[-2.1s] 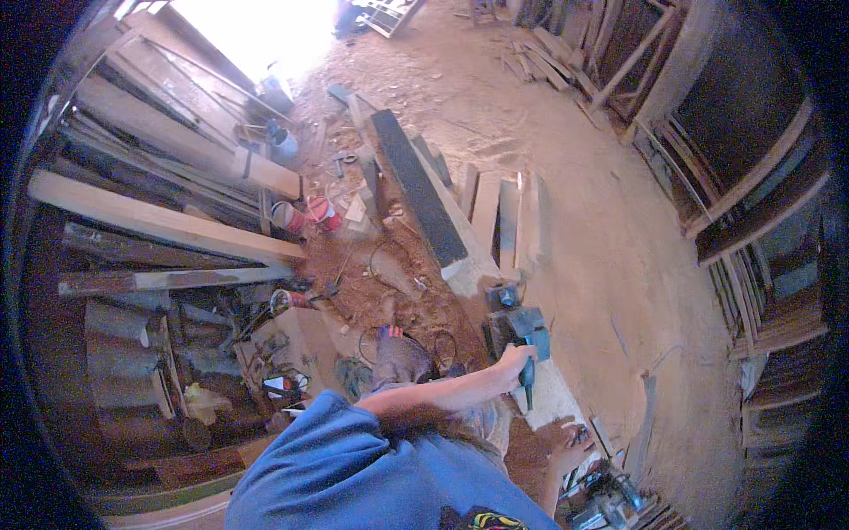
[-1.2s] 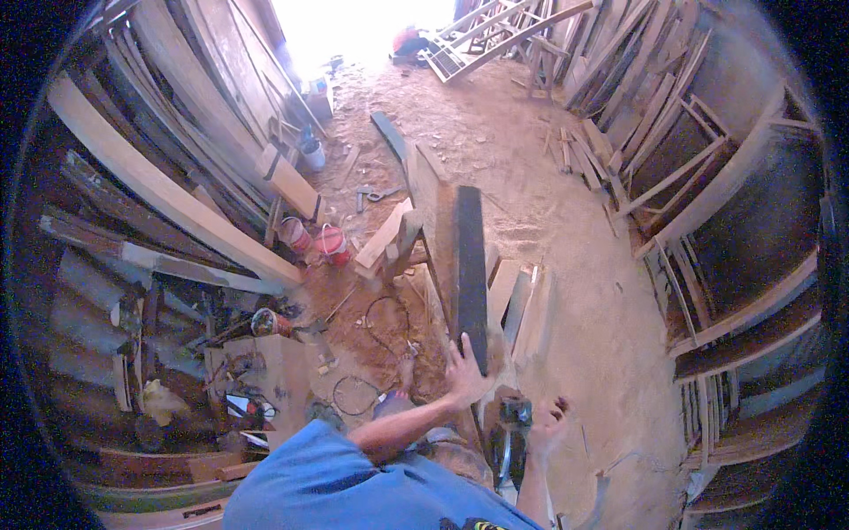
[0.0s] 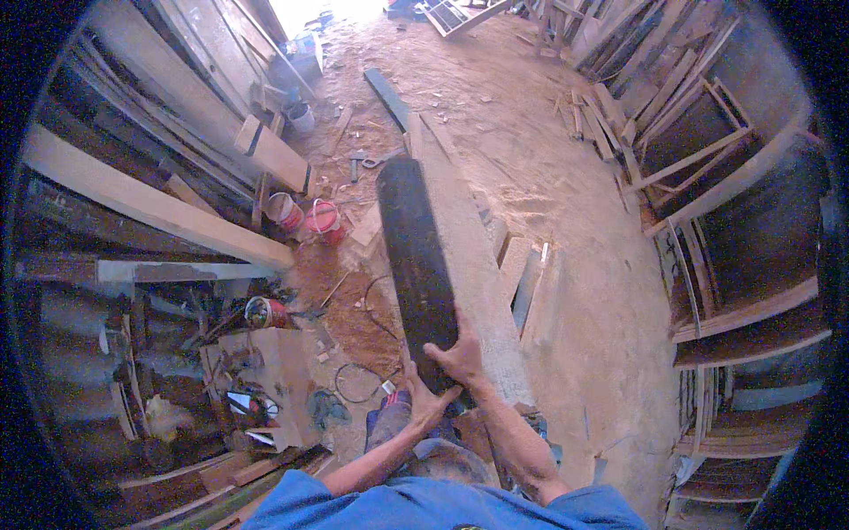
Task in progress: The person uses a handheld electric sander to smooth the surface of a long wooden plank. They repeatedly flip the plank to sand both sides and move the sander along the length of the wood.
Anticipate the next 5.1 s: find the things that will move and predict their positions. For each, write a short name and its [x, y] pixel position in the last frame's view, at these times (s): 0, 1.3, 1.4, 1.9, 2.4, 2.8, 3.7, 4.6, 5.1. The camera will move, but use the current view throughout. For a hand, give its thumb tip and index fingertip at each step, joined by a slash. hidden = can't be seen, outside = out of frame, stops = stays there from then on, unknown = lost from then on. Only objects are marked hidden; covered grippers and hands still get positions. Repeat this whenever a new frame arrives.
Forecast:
thick dark-coated wooden plank: [417, 265] [478, 301] [480, 295] [515, 302] [507, 305] [514, 301] [511, 327] [510, 314] [522, 339]
left hand: [454, 389]/[415, 360] [472, 381]/[447, 349] [464, 375]/[449, 346] [477, 382]/[434, 343] [461, 371]/[429, 338] [474, 380]/[435, 337] [454, 355]/[502, 323] [452, 330]/[505, 288] [459, 354]/[495, 339]
right hand: [426, 346]/[457, 302] [548, 449]/[553, 442] [547, 446]/[551, 438] [547, 444]/[549, 440] [546, 444]/[548, 440] [547, 443]/[549, 439] [547, 441]/[548, 436] [545, 441]/[546, 436] [546, 453]/[552, 446]

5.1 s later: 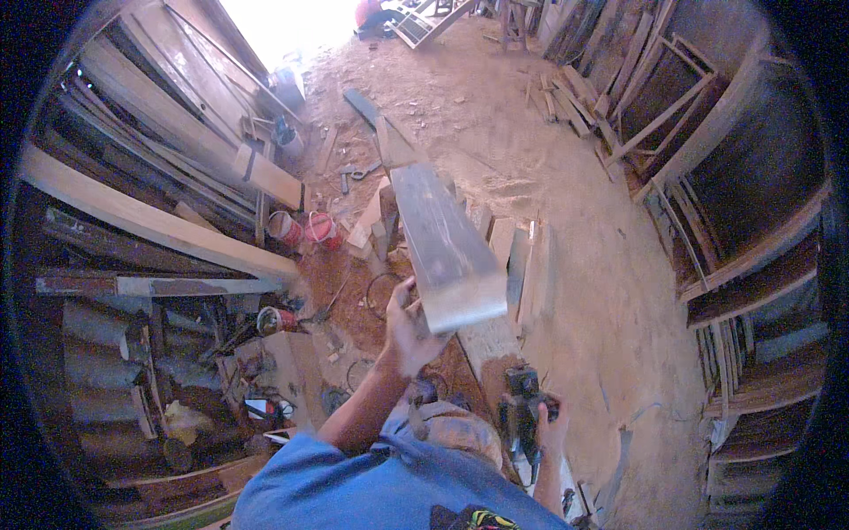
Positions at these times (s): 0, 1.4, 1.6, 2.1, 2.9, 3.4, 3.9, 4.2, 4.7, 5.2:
thick dark-coated wooden plank: [446, 242] [427, 221] stops
teal handheld electric planer (sander): [525, 407] [490, 302] [477, 272] [429, 181] [486, 310] [422, 178] [482, 312] [465, 267] [427, 207] [407, 170]
planer power cord: hidden [495, 397] [488, 370] [472, 293] [481, 391] [467, 309] [487, 394] [477, 368] [472, 334] [469, 307]
left hand: [407, 278]/[445, 269] [447, 310]/[444, 305] [452, 318]/[445, 310] [457, 321]/[450, 314] [424, 310]/[442, 314] [413, 264]/[410, 264] [468, 290]/[452, 276] [447, 247]/[436, 238] [425, 252]/[423, 250] [455, 347]/[455, 345]
right hand: [542, 404]/[548, 398] [511, 302]/[510, 297] [494, 265]/[493, 265] [438, 155]/[444, 167] [511, 323]/[516, 316] [438, 167]/[444, 171] [496, 332]/[505, 329] [473, 283]/[487, 277] [441, 201]/[453, 200] [419, 154]/[431, 158]

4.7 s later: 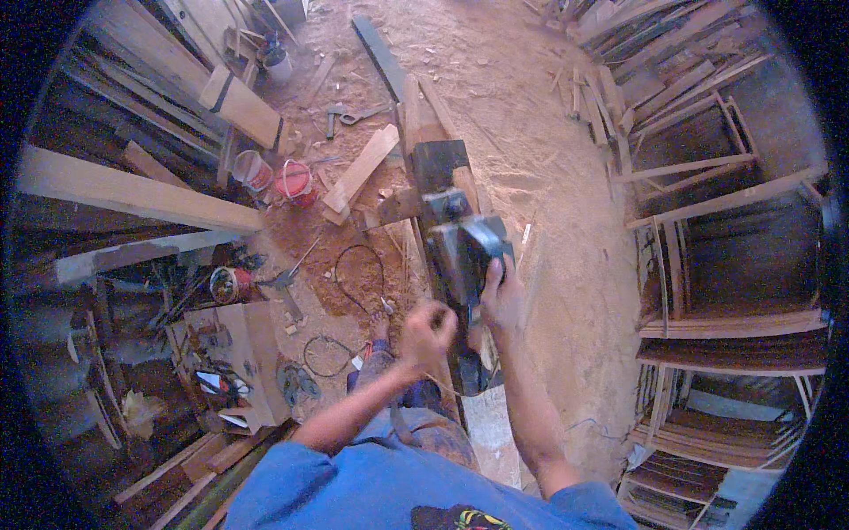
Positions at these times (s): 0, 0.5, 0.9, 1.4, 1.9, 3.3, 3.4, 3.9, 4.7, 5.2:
teal handheld electric planer (sander): [467, 254] [452, 193] [481, 383] [445, 185] [495, 381] [510, 394] [511, 384] [486, 260] [497, 376] [455, 213]
planer power cord: [479, 398] [475, 359] [440, 436] [448, 346] [444, 443] [469, 449] [469, 448] [466, 401] [447, 428] [462, 360]
left hand: [455, 315]/[449, 306] [456, 403]/[452, 391] [405, 402]/[389, 393] [403, 376]/[392, 369] [412, 395]/[403, 390] [441, 390]/[437, 377] [444, 389]/[440, 371] [436, 375]/[432, 362] [417, 390]/[404, 388] [408, 375]/[401, 368]
right hand: [492, 260]/[499, 251] [480, 186]/[485, 184] [500, 413]/[508, 394] [471, 181]/[477, 171] [519, 411]/[524, 390] [531, 428]/[536, 411] [534, 415]/[538, 398] [516, 262]/[522, 251] [522, 399]/[522, 380] [488, 204]/[488, 197]

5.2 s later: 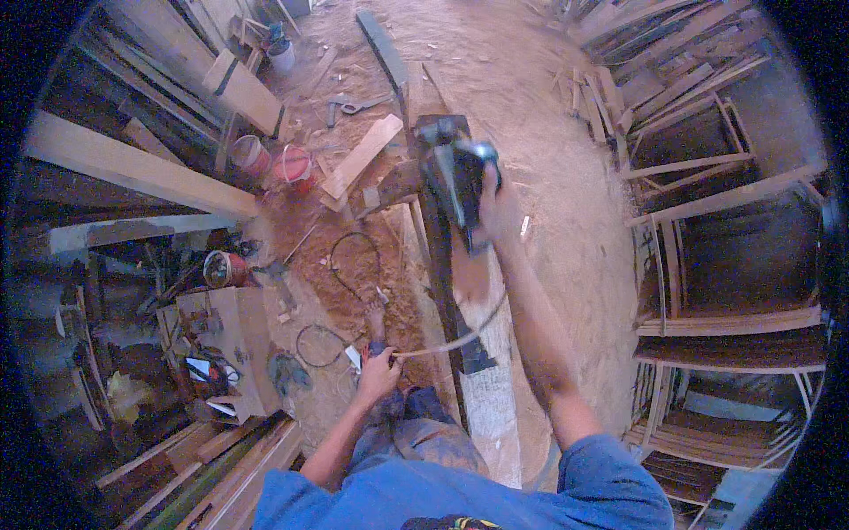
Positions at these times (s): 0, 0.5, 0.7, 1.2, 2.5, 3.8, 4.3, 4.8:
teal handheld electric planer (sander): [459, 182] [476, 310] [482, 368] [432, 150] [460, 174] [515, 360] [470, 168] [468, 242]
planer power cord: [460, 342] [422, 418] [432, 442] [448, 321] [449, 326] [446, 433] [452, 331] [447, 379]
left hand: [404, 357]/[397, 350] [391, 376]/[386, 366] [399, 391]/[392, 379] [400, 362]/[392, 354] [381, 364]/[383, 351] [382, 397]/[393, 385] [387, 369]/[392, 355] [371, 367]/[378, 355]
right hand: [492, 171]/[492, 168] [499, 336]/[506, 320] [507, 403]/[515, 387] [464, 143]/[473, 134] [491, 168]/[497, 159] [535, 391]/[538, 375] [504, 159]/[507, 154] [503, 246]/[501, 234]

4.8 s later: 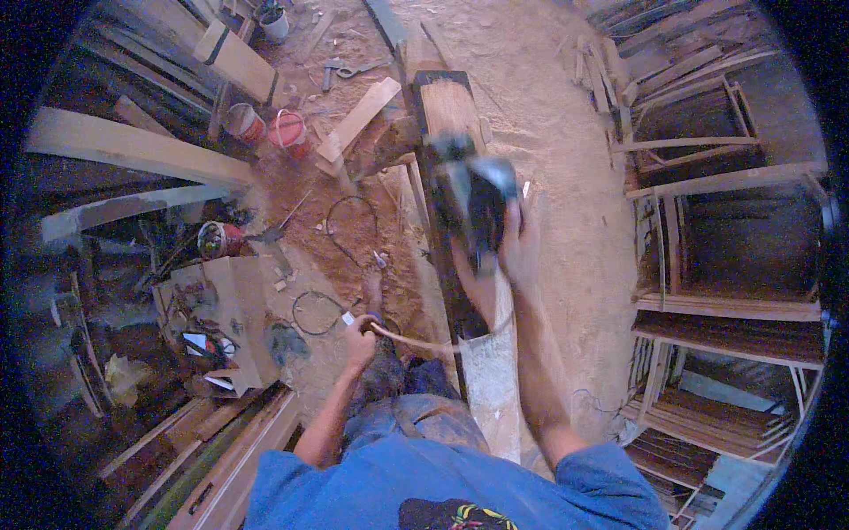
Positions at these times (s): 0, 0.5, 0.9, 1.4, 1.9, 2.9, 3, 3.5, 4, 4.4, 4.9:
thick dark-coated wooden plank: [458, 212] [458, 212] [458, 212] [458, 212] [458, 212] [458, 212] [458, 212] [458, 212] [458, 212] [476, 210] [504, 245]
teal handheld electric planer (sander): [472, 201] [495, 293] [450, 93] [487, 335] [443, 131] [495, 284] [479, 199] [482, 161] [528, 398] [517, 410] [507, 396]
planer power cord: [447, 347] [444, 401] [457, 262] [436, 416] [449, 311] [438, 399] [449, 359] [459, 322] [470, 422] [495, 490] [503, 486]
left hand: [368, 334]/[377, 321] [382, 355]/[391, 345] [392, 327]/[398, 315] [378, 359]/[386, 350] [377, 334]/[382, 321] [378, 363]/[387, 354] [371, 352]/[379, 343] [372, 346]/[380, 334] [414, 316]/[416, 312] [476, 304]/[462, 302] [484, 304]/[496, 308]
right hand: [509, 207]/[507, 195] [529, 319]/[527, 301] [482, 73]/[483, 76] [514, 372]/[514, 358] [479, 122]/[483, 119] [528, 315]/[531, 298] [513, 205]/[517, 191] [516, 159]/[516, 152] [555, 403]/[542, 410] [531, 418]/[521, 422] [531, 407]/[513, 416]

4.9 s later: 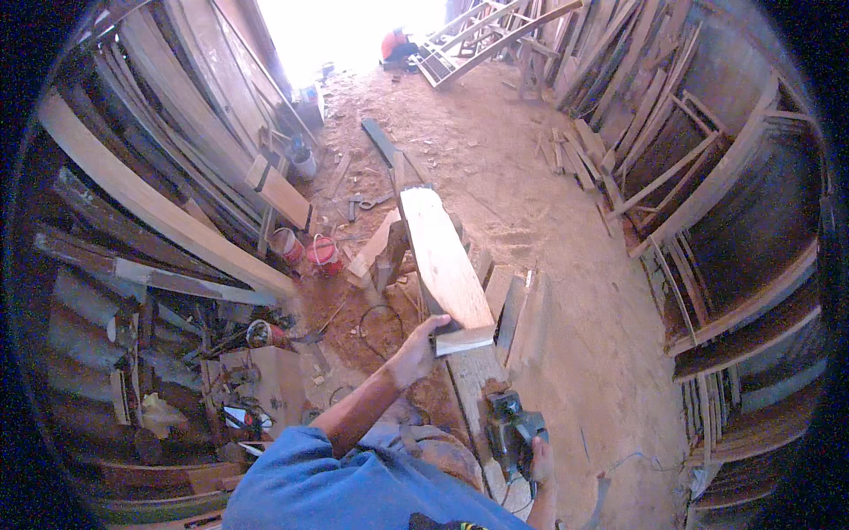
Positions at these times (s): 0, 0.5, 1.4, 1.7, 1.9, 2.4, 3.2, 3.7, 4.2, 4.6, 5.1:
thick dark-coated wooden plank: [444, 268] [442, 242] [444, 226] [442, 229] [446, 230] [445, 235] [442, 279] [438, 275] [437, 275] [437, 271] [432, 268]
teal handheld electric planer (sander): [513, 431] [514, 431] [513, 432] [512, 433] [512, 433] [512, 434] [507, 406] [488, 370] [484, 360] [472, 309] [455, 262]
planer power cord: [515, 507] [515, 507] [515, 507] [515, 507] [515, 507] [515, 507] [490, 476] [486, 447] [485, 440] [467, 394] [459, 341]
left hand: [445, 316]/[460, 324] [414, 251]/[441, 252] [407, 226]/[437, 227] [410, 228]/[442, 228] [410, 234]/[441, 229] [409, 238]/[441, 239] [444, 350]/[440, 346] [441, 349]/[440, 346] [440, 353]/[437, 347] [445, 353]/[439, 346] [447, 361]/[439, 349]
right hand: [538, 437]/[524, 451] [537, 437]/[522, 452] [529, 438]/[521, 445] [530, 439]/[522, 443] [527, 440]/[520, 444] [527, 442]/[519, 451] [505, 428]/[518, 416] [507, 378]/[505, 368] [504, 359]/[501, 355] [487, 312]/[494, 303] [475, 260]/[479, 263]

